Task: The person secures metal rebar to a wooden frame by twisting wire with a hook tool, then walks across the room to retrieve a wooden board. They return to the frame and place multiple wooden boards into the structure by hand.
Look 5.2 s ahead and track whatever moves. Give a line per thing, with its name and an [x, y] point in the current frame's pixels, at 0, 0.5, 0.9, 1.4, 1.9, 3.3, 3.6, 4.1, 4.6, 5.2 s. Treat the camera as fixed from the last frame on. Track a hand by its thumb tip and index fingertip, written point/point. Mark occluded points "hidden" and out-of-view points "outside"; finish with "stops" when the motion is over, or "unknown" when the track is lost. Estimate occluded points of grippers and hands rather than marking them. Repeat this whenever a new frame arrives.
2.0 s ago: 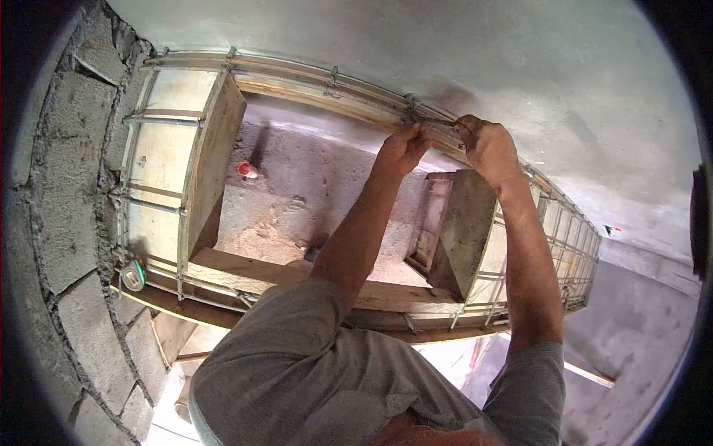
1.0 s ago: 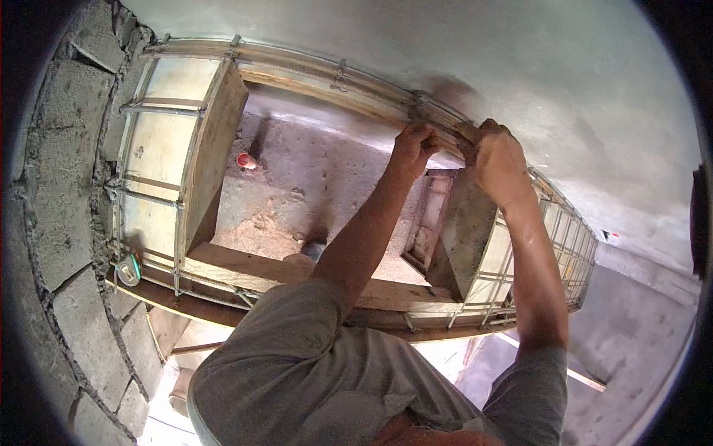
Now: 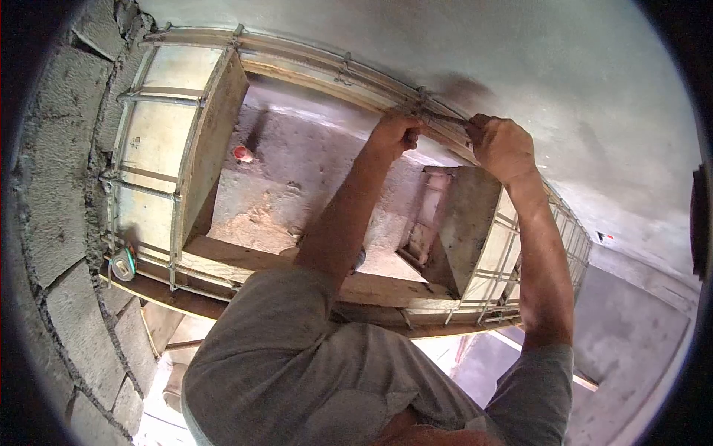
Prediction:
metal rebar tying hook: [457, 122] [442, 159] [455, 139] [463, 153] [447, 142] [450, 215] [453, 240] [469, 280] [489, 343] [472, 400]
left hand: [420, 116]/[420, 121] [414, 110]/[419, 111] [410, 111]/[426, 119] [419, 103]/[433, 109] [434, 106]/[439, 108] [435, 130]/[421, 100] [433, 125]/[421, 92] [431, 120]/[437, 98] [424, 130]/[425, 113] [537, 344]/[534, 337]
right hand: [478, 128]/[478, 127] [451, 171]/[437, 181] [465, 155]/[467, 143] [474, 161]/[466, 158] [454, 147]/[463, 153] [442, 224]/[441, 233] [441, 252]/[436, 259] [460, 289]/[455, 290] [480, 347]/[470, 350] [470, 400]/[465, 399]

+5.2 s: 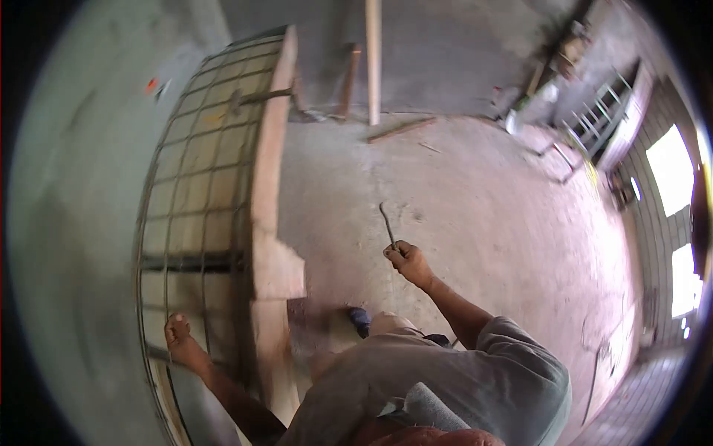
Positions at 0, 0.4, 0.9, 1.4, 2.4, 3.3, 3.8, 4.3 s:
metal rebar tying hook: [391, 235] [471, 238] [492, 261] [497, 308] [586, 140] [606, 160] [624, 166] [631, 177]
left hand: [177, 315]/[181, 315] [401, 241]/[399, 238] [468, 122]/[469, 123] [499, 168]/[495, 167] [588, 142]/[587, 144] [608, 157]/[605, 157] [625, 165]/[623, 165] [633, 177]/[632, 178]
right hand: [387, 249]/[389, 254] [469, 237]/[466, 234] [489, 263]/[493, 264] [482, 302]/[481, 303] [591, 139]/[590, 140] [651, 143]/[651, 145] [660, 146]/[660, 148] [641, 202]/[640, 204]

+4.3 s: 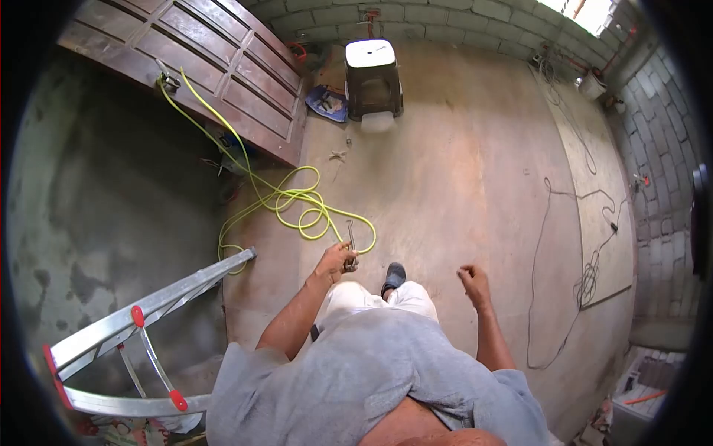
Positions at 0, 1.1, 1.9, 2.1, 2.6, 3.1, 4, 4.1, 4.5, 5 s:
metal rebar tying hook: [351, 244] [369, 53] [364, 54] [364, 54] [364, 54] hidden hidden hidden hidden hidden
left hand: [354, 248]/[354, 244] [370, 53]/[366, 55] outside outside outside [647, 113]/[654, 110] [539, 274]/[540, 270] [519, 324]/[519, 321] [485, 441]/[485, 440] outside
right hand: [460, 269]/[461, 268] [490, 99]/[491, 104] [471, 68]/[474, 70] [452, 44]/[453, 47] [452, 73]/[454, 74] [450, 138]/[448, 138] [391, 356]/[390, 352] [389, 384]/[387, 380] [372, 420]/[371, 415] outside

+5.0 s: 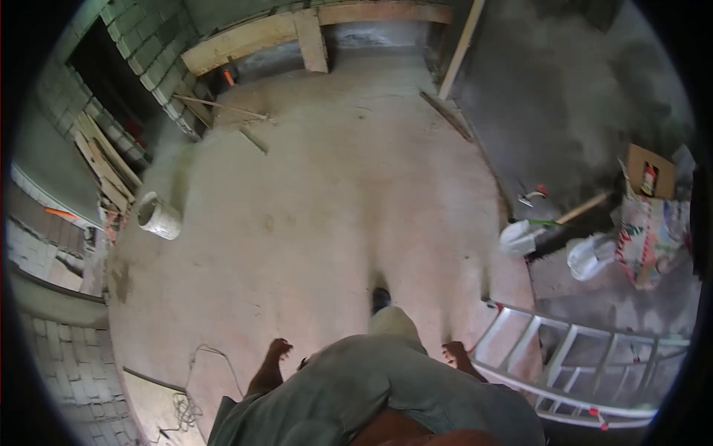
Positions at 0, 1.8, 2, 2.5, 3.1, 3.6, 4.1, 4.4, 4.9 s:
left hand: [294, 342]/[290, 340] [318, 114]/[317, 117] [314, 101]/[311, 106] [292, 79]/[291, 84] [261, 65]/[262, 66] [243, 55]/[244, 59] [192, 66]/[190, 70] [182, 77]/[178, 80] [201, 76]/[200, 76]
right hand: [440, 341]/[439, 346] [387, 61]/[389, 64] [377, 57]/[377, 60] [349, 40]/[351, 43] [299, 30]/[299, 32] [268, 12]/[266, 14] [251, 17]/[250, 19] [240, 23]/[241, 24] [234, 26]/[235, 28]

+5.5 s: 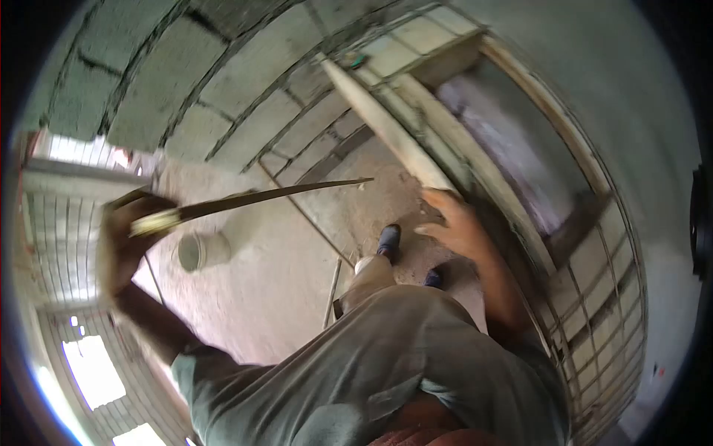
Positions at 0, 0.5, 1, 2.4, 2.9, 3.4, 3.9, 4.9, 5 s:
plywood board: [239, 201] [302, 113] [480, 199] [482, 211] [503, 212] [509, 216] [549, 191] stops
right hand: [426, 226]/[428, 191] [586, 217]/[597, 189] [577, 205]/[584, 212] [590, 279]/[591, 280] [592, 303]/[593, 304] [588, 307]/[584, 301] [618, 325]/[614, 310] [590, 256]/[584, 253] [589, 258]/[583, 255]

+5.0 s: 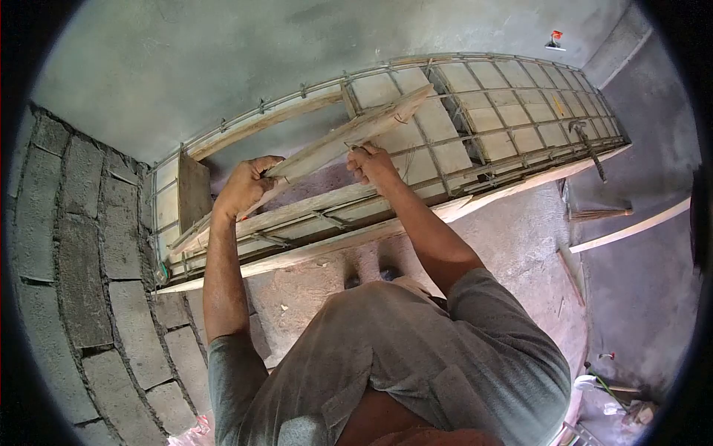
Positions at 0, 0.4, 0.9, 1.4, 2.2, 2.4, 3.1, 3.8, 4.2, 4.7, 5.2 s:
plywood board: [311, 158] [309, 157] [304, 152] [297, 157] [290, 158] [292, 155] [295, 152] [289, 157] [363, 164] [357, 186] [357, 186]
bent nail: [401, 119] [398, 116] [393, 113] [394, 111] [391, 115] [392, 106] [391, 110] hidden hidden [478, 216] [485, 183]
left hand: [275, 179]/[281, 162] [293, 165]/[280, 153] [288, 155]/[274, 149] [285, 155]/[273, 148] [280, 153]/[270, 144] [280, 152]/[269, 143] [284, 147]/[270, 146] [273, 126]/[267, 128] [322, 135]/[319, 144] [391, 177]/[394, 171] [489, 185]/[484, 179]
right hand: [354, 149]/[352, 155] [406, 120]/[411, 117] [402, 116]/[403, 114] [397, 114]/[397, 111] [394, 117]/[395, 114] [396, 111]/[395, 108] [393, 115]/[397, 112] [501, 173]/[498, 167] [506, 205]/[505, 196] [480, 217]/[479, 215] [489, 179]/[486, 179]

